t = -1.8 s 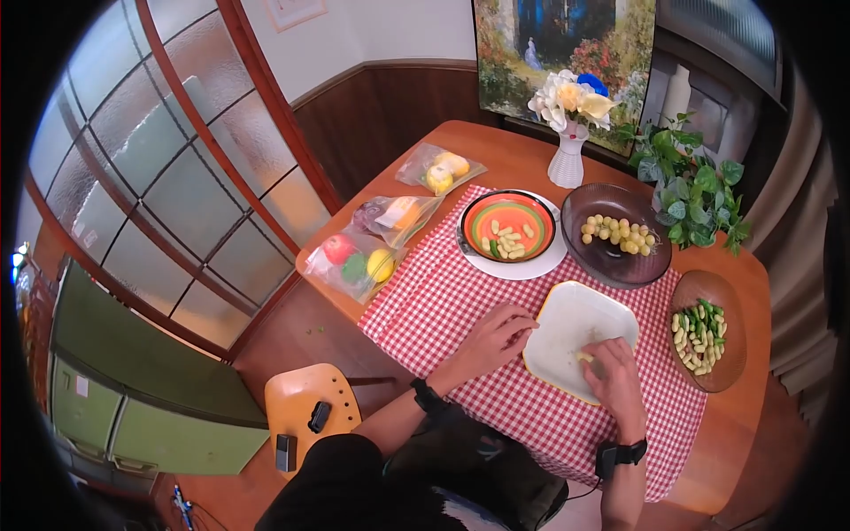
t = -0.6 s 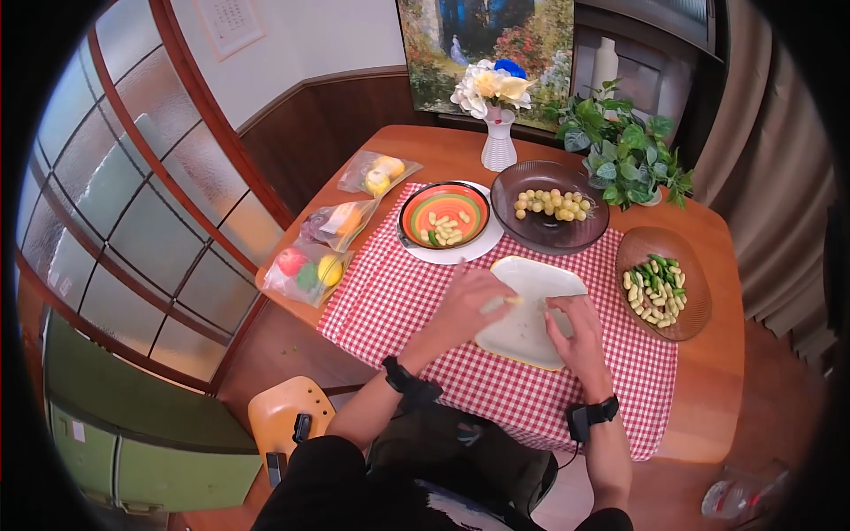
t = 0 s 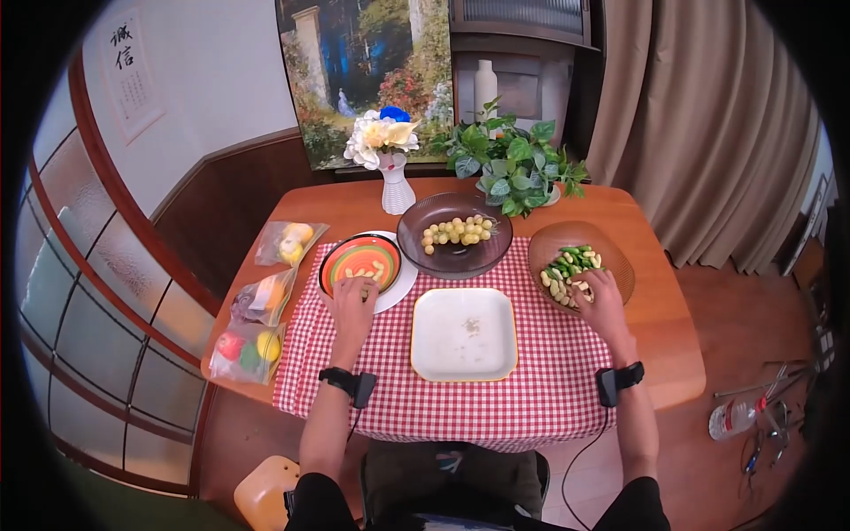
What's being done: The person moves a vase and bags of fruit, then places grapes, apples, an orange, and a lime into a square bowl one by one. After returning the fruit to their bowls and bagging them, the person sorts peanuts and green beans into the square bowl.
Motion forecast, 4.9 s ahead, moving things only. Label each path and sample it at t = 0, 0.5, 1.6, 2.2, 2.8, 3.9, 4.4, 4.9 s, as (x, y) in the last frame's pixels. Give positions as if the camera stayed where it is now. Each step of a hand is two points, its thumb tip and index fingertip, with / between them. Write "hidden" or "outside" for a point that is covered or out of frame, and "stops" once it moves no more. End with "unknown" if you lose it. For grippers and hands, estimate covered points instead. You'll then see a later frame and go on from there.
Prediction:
left hand: (377, 288)/(372, 285) (408, 338)/(407, 331) (422, 348)/(423, 340) (420, 346)/(421, 338) (420, 347)/(421, 338) (422, 350)/(424, 341) (444, 353)/(450, 345) (460, 351)/(459, 340)
right hand: (576, 290)/(576, 281) (581, 299)/(581, 288) (476, 350)/(468, 340) (475, 355)/(470, 347) (476, 355)/(474, 347) (474, 356)/(473, 345) (473, 353)/(475, 343) (470, 344)/(478, 337)

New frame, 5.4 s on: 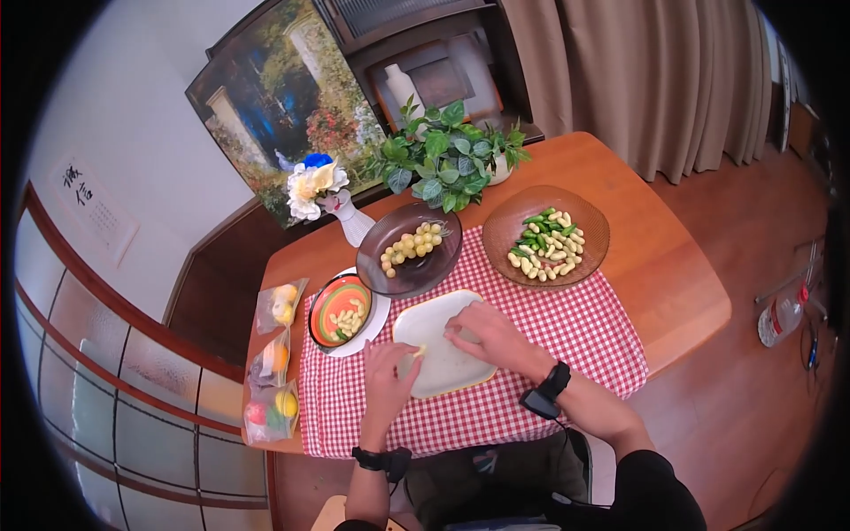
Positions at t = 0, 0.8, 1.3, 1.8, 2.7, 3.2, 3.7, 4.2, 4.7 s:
pale peanut in shell: (417, 352) (337, 330) hidden hidden hidden hidden hidden hidden hidden
pale peanut in shell: hidden hidden hidden (454, 332) (456, 349) stops
left hand: (417, 360)/(412, 352) (342, 333)/(335, 327) (368, 353)/(363, 347) (403, 362)/(401, 355) stops
right hand: (450, 336)/(454, 327) (580, 246)/(577, 237) (567, 242)/(565, 235) (462, 338)/(455, 330) (463, 358)/(456, 348) stops

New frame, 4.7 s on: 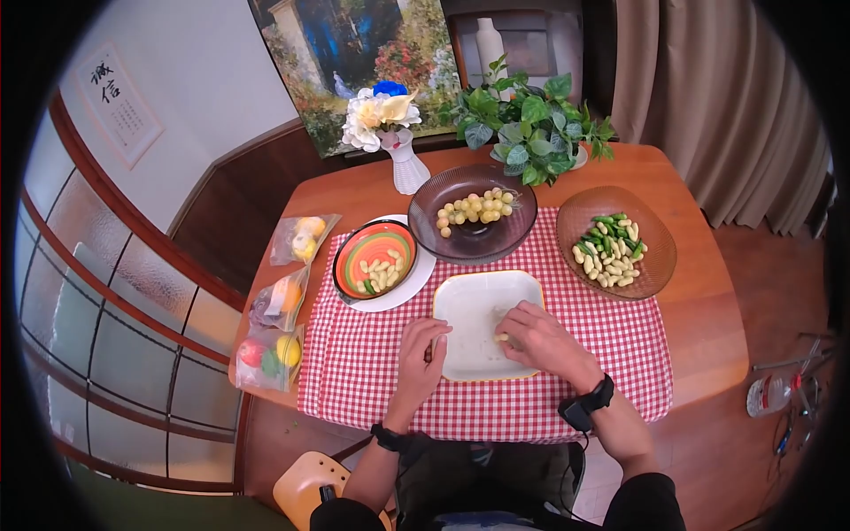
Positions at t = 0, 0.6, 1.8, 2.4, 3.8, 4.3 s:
pale peanut in shell: (501, 337) (486, 337) (389, 284) hidden hidden hidden
left hand: (443, 338)/(447, 330) (475, 350)/(475, 331) (401, 285)/(395, 277) (434, 334)/(435, 325) stops
right hand: (504, 345)/(503, 334) (492, 346)/(490, 333) (509, 319)/(507, 305) (560, 283)/(562, 271) (496, 334)/(489, 322) (498, 335)/(494, 324)

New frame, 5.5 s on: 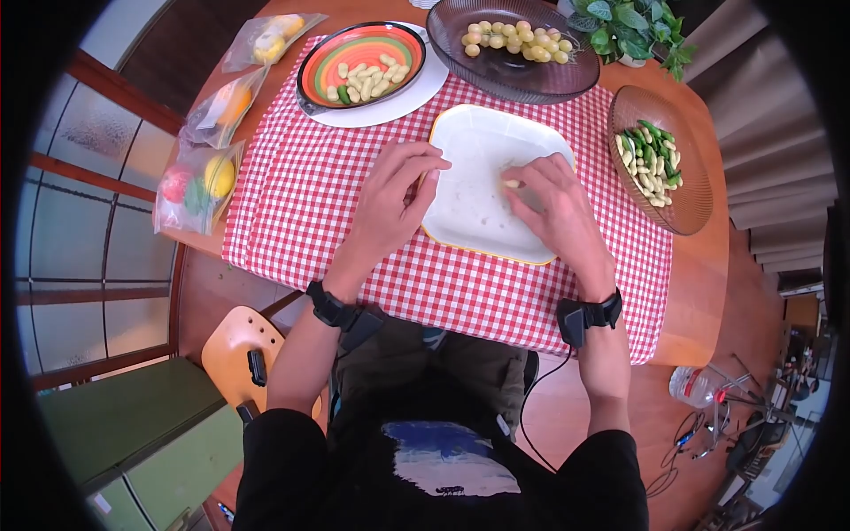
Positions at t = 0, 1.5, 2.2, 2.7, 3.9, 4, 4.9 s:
pale peanut in shell: (511, 183) (484, 174) hidden hidden hidden hidden hidden
pale peanut in shell: hidden hidden hidden hidden (523, 176) (512, 188) (508, 196)
left hand: (431, 175)/(440, 167) (471, 192)/(473, 174) (397, 113)/(394, 97) (428, 166)/(434, 154) stops
right hand: (515, 194)/(512, 178) (533, 175)/(538, 148) (542, 172)/(546, 150) (629, 160)/(635, 147) (522, 190)/(523, 172) (511, 200)/(511, 183) (511, 213)/(510, 195)

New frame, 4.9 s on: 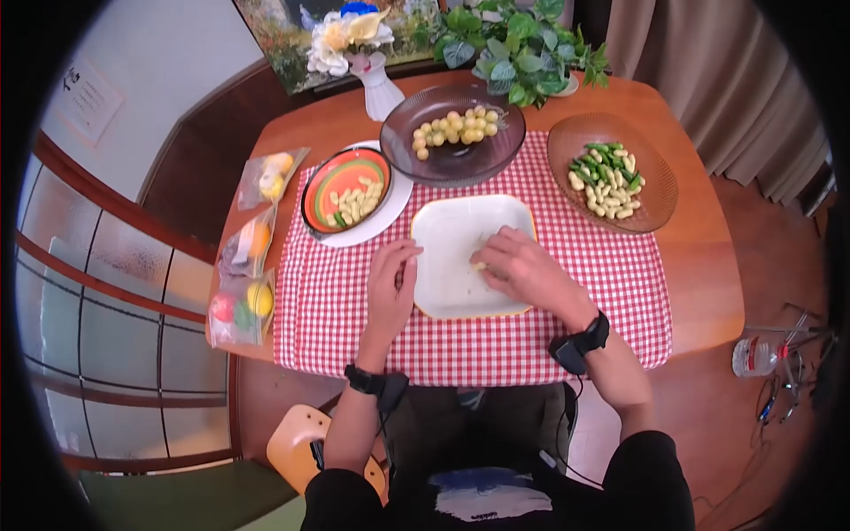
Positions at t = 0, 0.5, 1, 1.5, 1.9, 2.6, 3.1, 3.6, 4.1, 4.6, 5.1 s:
pale peanut in shell: (479, 265) (478, 265) (478, 263) (474, 262) (470, 258) (359, 210) hidden hidden hidden hidden hidden
pale peanut in shell: hidden hidden hidden hidden hidden hidden hidden hidden hidden (551, 188) (482, 262)
left hand: (411, 260)/(416, 250) (412, 258)/(417, 249) (412, 260)/(417, 250) (420, 266)/(421, 255) (456, 274)/(457, 255) (368, 214)/(358, 206) (382, 224)/(378, 216) (409, 266)/(408, 255) (415, 270)/(416, 259) stops
right hand: (486, 277)/(481, 264) (488, 276)/(481, 264) (487, 273)/(481, 260) (481, 270)/(483, 258) (474, 268)/(478, 253) (483, 253)/(486, 238) (484, 254)/(486, 239) (581, 195)/(584, 181) (606, 208)/(610, 202) (554, 203)/(550, 185) (492, 271)/(484, 259)

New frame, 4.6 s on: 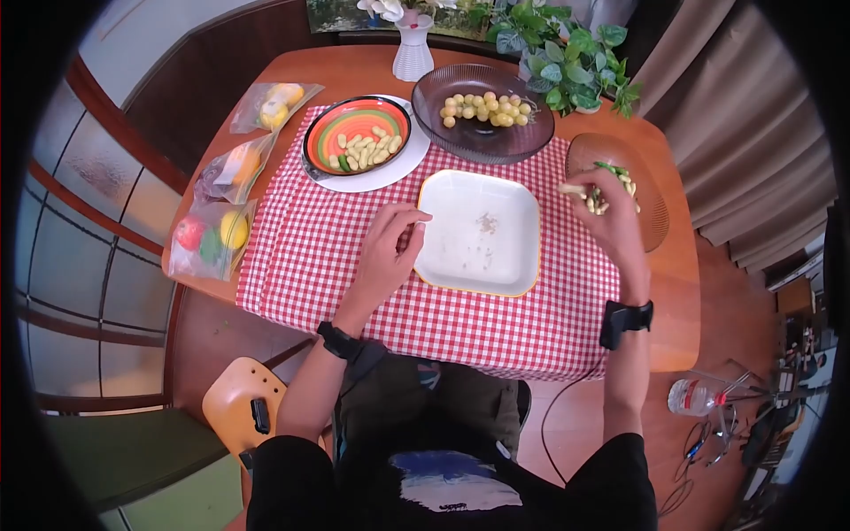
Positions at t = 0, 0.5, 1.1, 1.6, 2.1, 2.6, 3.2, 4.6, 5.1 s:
pale peanut in shell: (572, 189) (487, 240) (489, 236) (503, 233) (496, 235) (496, 242) (491, 227) hidden hidden
left hand: (420, 227)/(425, 218) (420, 227)/(425, 217) (420, 226)/(424, 217) (420, 227)/(425, 218) (421, 228)/(425, 219) (426, 234)/(431, 221) (471, 242)/(476, 226) (403, 225)/(401, 212) (410, 231)/(409, 220)
right hand: (572, 203)/(573, 186) (494, 251)/(490, 237) (496, 248)/(493, 234) (503, 241)/(502, 229) (503, 245)/(501, 232) (498, 248)/(501, 237) (495, 239)/(503, 226) (595, 209)/(598, 199) (605, 218)/(605, 212)

